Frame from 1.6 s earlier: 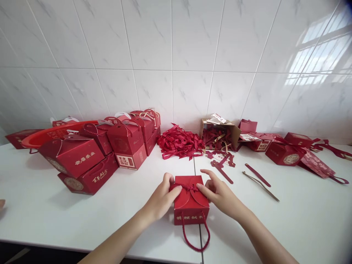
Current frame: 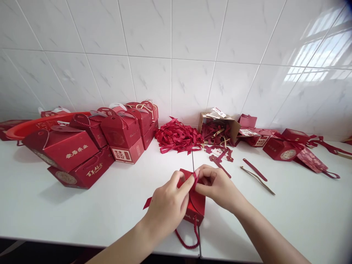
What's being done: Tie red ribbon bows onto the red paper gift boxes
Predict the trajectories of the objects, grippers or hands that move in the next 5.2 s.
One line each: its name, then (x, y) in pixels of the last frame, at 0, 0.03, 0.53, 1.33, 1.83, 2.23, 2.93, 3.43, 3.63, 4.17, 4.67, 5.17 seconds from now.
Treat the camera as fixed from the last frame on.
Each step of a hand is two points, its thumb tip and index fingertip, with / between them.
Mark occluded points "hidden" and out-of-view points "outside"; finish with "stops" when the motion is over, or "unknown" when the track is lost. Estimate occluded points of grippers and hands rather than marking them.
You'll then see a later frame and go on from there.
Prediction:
red gift box with cord handles: (193, 199) (193, 199) (188, 198) (189, 196) (238, 172) (279, 151) stops
red satin ribbon: (194, 178) (195, 178) (187, 182) (189, 184) (240, 160) (285, 140) stops
red gift box with cord handles: (122, 131) (122, 131) (122, 131) (122, 131) (122, 131) (122, 131) (165, 169) (169, 184) (172, 185) (173, 186) (176, 187) (187, 195)
red satin ribbon: hidden hidden hidden hidden hidden hidden hidden (186, 153) (188, 156) (212, 174) (207, 174) (221, 186)
left hand: (184, 189)/(195, 177) (184, 189)/(196, 178) (180, 175)/(182, 179) (168, 181)/(167, 185) (146, 152)/(141, 142) (123, 133)/(87, 116) (155, 177)/(146, 149) (159, 194)/(154, 162) (161, 196)/(156, 163) (161, 196)/(157, 162) (163, 199)/(162, 163) (171, 203)/(183, 167)
right hand: (195, 186)/(194, 187) (196, 187)/(196, 187) (204, 188)/(204, 189) (211, 188)/(213, 191) unknown

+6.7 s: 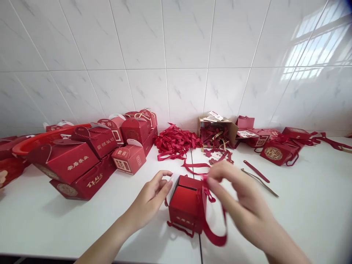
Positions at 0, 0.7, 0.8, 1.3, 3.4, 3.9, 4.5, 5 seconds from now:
red gift box with cord handles: (187, 205) (187, 209) (187, 209) (191, 205) (194, 203) (195, 207) (194, 213) (193, 210)
red satin ribbon: (212, 220) (206, 223) (206, 222) (191, 191) (202, 134) (199, 128) (201, 125) (200, 148)
left hand: (173, 181)/(174, 178) (175, 177)/(173, 190) (171, 180)/(168, 191) (178, 183)/(176, 186) (207, 138)/(202, 148) (208, 132)/(211, 133) (199, 129)/(196, 136) (189, 139)/(186, 139)
right hand: (204, 183)/(201, 189) (180, 183)/(178, 188) (184, 178)/(182, 178) (206, 192)/(212, 195) (219, 108)/(193, 119) (201, 143)/(199, 153) (204, 130)/(200, 131) (209, 144)/(199, 147)

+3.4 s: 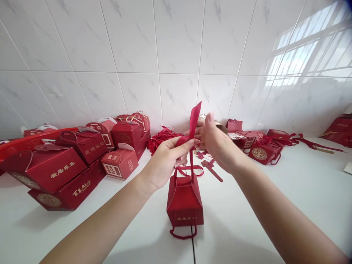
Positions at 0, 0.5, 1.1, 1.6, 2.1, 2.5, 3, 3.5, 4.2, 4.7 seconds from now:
red gift box with cord handles: (185, 202) (185, 206) (184, 211) (184, 210) (182, 208) (185, 205) (186, 204) (186, 201) (188, 208) (185, 212)
red satin ribbon: (192, 138) (189, 132) (191, 129) (190, 151) (188, 156) (187, 186) (188, 190) (188, 190) (187, 191) (186, 193)
left hand: (197, 141)/(193, 151) (198, 136)/(201, 137) (190, 133)/(187, 140) (181, 142)/(178, 142) (182, 149)/(180, 127) (134, 165)/(143, 153) (175, 183)/(170, 180) (165, 186)/(163, 187) (180, 193)/(191, 189) (179, 193)/(188, 201)
right hand: (207, 114)/(185, 123) (192, 146)/(190, 155) (194, 134)/(191, 135) (199, 147)/(190, 150) (206, 161)/(191, 157) (247, 186)/(258, 200) (207, 189)/(205, 173) (213, 192)/(224, 211) (183, 195)/(186, 201) (192, 204)/(194, 200)

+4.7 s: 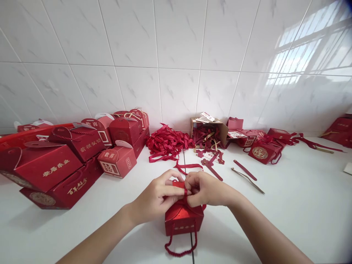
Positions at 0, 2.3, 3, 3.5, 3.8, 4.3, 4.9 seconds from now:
red gift box with cord handles: (184, 213) (180, 193) stops
red satin ribbon: (185, 194) (168, 171) stops
bunch of red and gold handle strips: (211, 162) (205, 154) (207, 141) (203, 137) (200, 135) stops
white card with red print: hidden hidden (206, 153) (206, 153) (207, 153) (214, 152) (215, 128)
left hand: (179, 193)/(187, 202) (165, 167)/(168, 167) (164, 165)/(165, 163) (161, 179)/(165, 166) (162, 178)/(165, 165) (162, 174)/(163, 162) (164, 168)/(164, 162)
right hand: (191, 205)/(193, 201) (204, 160)/(210, 149) (213, 147)/(210, 148) unknown

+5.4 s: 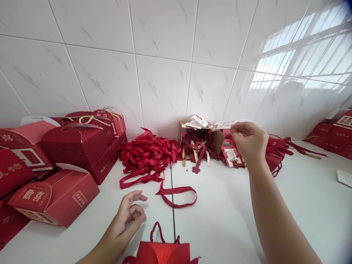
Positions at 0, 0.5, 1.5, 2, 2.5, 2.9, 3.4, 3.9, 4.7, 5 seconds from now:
red gift box with cord handles: (164, 254) (164, 254) (164, 254) (216, 219) (269, 184) stops
red satin ribbon: (177, 195) (177, 195) (177, 195) (177, 195) (178, 197) (166, 196) (182, 211) (185, 203) (187, 233) (186, 234)
pinkish-red gift box: (55, 198) (55, 198) (55, 198) (55, 198) (55, 198) (66, 197) (134, 222) (135, 232) (136, 240) (136, 240)
white card with red print: (228, 125) (238, 115) (211, 129) stops
left hand: (141, 208)/(141, 196) (141, 209)/(141, 195) (143, 215)/(144, 199) (143, 216)/(144, 200) (133, 228)/(142, 208) (78, 192)/(61, 187) (125, 241)/(140, 213) (128, 251)/(142, 220) (128, 263)/(145, 227) (127, 263)/(144, 227)
right hand: (233, 131)/(230, 128) (239, 129)/(240, 128) (183, 195)/(169, 178) unknown

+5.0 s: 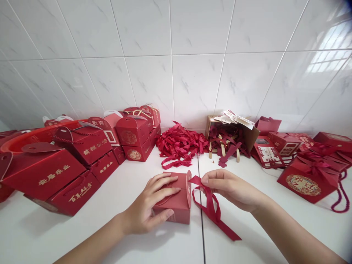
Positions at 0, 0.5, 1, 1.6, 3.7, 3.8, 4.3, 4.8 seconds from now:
red satin ribbon: (212, 205) (212, 205) (212, 206) (216, 213) (260, 260) (233, 235) (204, 222) (206, 230)
pinkish-red gift box: (173, 198) (173, 198) (173, 199) (178, 206) (187, 219) (186, 219) (188, 232) (188, 234)
left hand: (169, 209)/(180, 189) (169, 209)/(180, 189) (169, 210)/(181, 190) (172, 222)/(184, 197) (165, 198)/(169, 181) (166, 203)/(169, 181) (171, 223)/(174, 191) (171, 226)/(175, 191)
right hand: (201, 181)/(205, 192) (200, 182)/(204, 191) (200, 184)/(206, 193) (195, 188)/(207, 201) (258, 180)/(248, 175) (212, 190)/(219, 189) (182, 191)/(192, 190) (178, 193)/(188, 194)

